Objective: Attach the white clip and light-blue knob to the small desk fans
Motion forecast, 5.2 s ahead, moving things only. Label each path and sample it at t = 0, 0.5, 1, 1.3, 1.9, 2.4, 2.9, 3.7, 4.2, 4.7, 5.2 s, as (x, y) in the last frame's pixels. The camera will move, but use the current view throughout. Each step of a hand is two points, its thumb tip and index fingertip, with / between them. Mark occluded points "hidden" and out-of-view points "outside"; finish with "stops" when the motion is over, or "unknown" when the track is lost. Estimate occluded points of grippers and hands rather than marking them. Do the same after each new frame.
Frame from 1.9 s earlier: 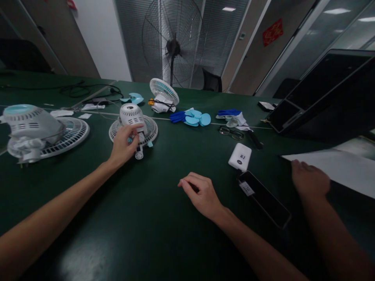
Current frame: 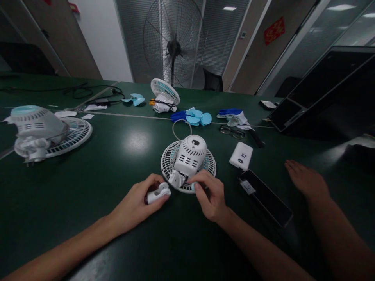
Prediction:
white plastic clip: (158, 194) (164, 184) (170, 184) (170, 184) (172, 185) (172, 185) (172, 186) stops
light-blue knob: (193, 187) (182, 190) (185, 188) (185, 185) (182, 184) (180, 183) (178, 182) (182, 185) (180, 184) stops
left hand: (167, 196)/(166, 189) (166, 185)/(164, 182) (166, 191)/(169, 177) (167, 191)/(170, 176) (169, 196)/(171, 178) (169, 195)/(171, 175) (170, 197)/(173, 174) (170, 199)/(172, 180) stops
right hand: (198, 187)/(191, 187) (185, 195)/(180, 188) (190, 189)/(181, 184) (191, 185)/(182, 178) (192, 185)/(180, 179) (186, 186)/(180, 180) (185, 187)/(177, 178) (187, 191)/(182, 185) (184, 186)/(186, 189) (187, 187)/(180, 181) (184, 190)/(184, 189)

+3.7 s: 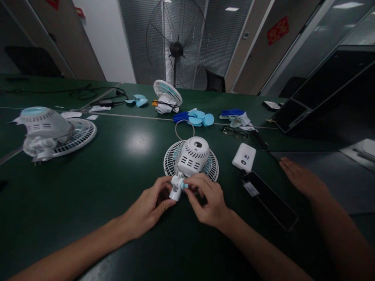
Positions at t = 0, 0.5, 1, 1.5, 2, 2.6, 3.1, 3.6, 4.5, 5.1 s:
light-blue knob: (185, 186) (183, 184) (182, 185) (181, 185) (181, 186) (182, 185) (182, 186) (185, 185) (179, 179) (182, 185)
left hand: (173, 200)/(175, 180) (173, 201)/(174, 181) (171, 200)/(173, 181) (172, 201)/(173, 181) (172, 201)/(173, 181) (172, 202)/(173, 183) (171, 201)/(173, 182) (182, 193)/(177, 181) (178, 186)/(174, 171) (180, 191)/(185, 179)
right hand: (189, 191)/(185, 185) (187, 187)/(188, 190) (189, 187)/(183, 182) (186, 191)/(186, 190) (187, 190)/(187, 190) (190, 189)/(185, 188) (191, 191)/(183, 184) (189, 187)/(189, 187) (193, 184)/(183, 181) (187, 186)/(189, 190)

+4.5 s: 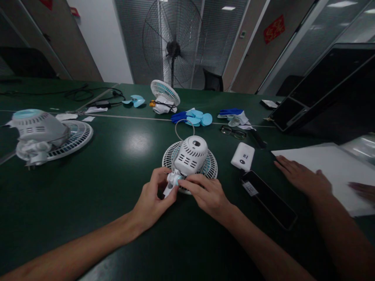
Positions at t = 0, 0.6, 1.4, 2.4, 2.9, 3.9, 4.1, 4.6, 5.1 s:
white plastic clip: (171, 184) (172, 193) stops
left hand: (176, 187)/(172, 173) (178, 193)/(184, 181) stops
right hand: (192, 186)/(181, 183) (185, 188)/(188, 192) (187, 190)/(183, 185) (184, 191)/(184, 190) (187, 191)/(182, 185) (190, 189)/(184, 187) (188, 189)/(184, 186) stops

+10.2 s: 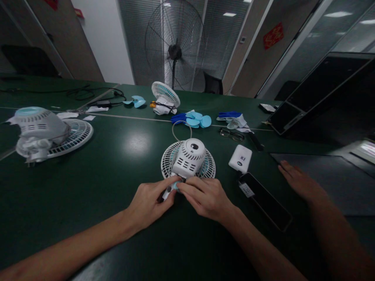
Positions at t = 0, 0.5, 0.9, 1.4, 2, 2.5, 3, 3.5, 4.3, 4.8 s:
right hand: (185, 191)/(179, 185) (186, 189)/(181, 186) (183, 188)/(184, 192) (185, 189)/(180, 184) (186, 190)/(181, 184) (182, 192)/(180, 183) (181, 186)/(183, 191) (183, 191)/(180, 186) (181, 190)/(182, 189) (184, 190)/(181, 185)

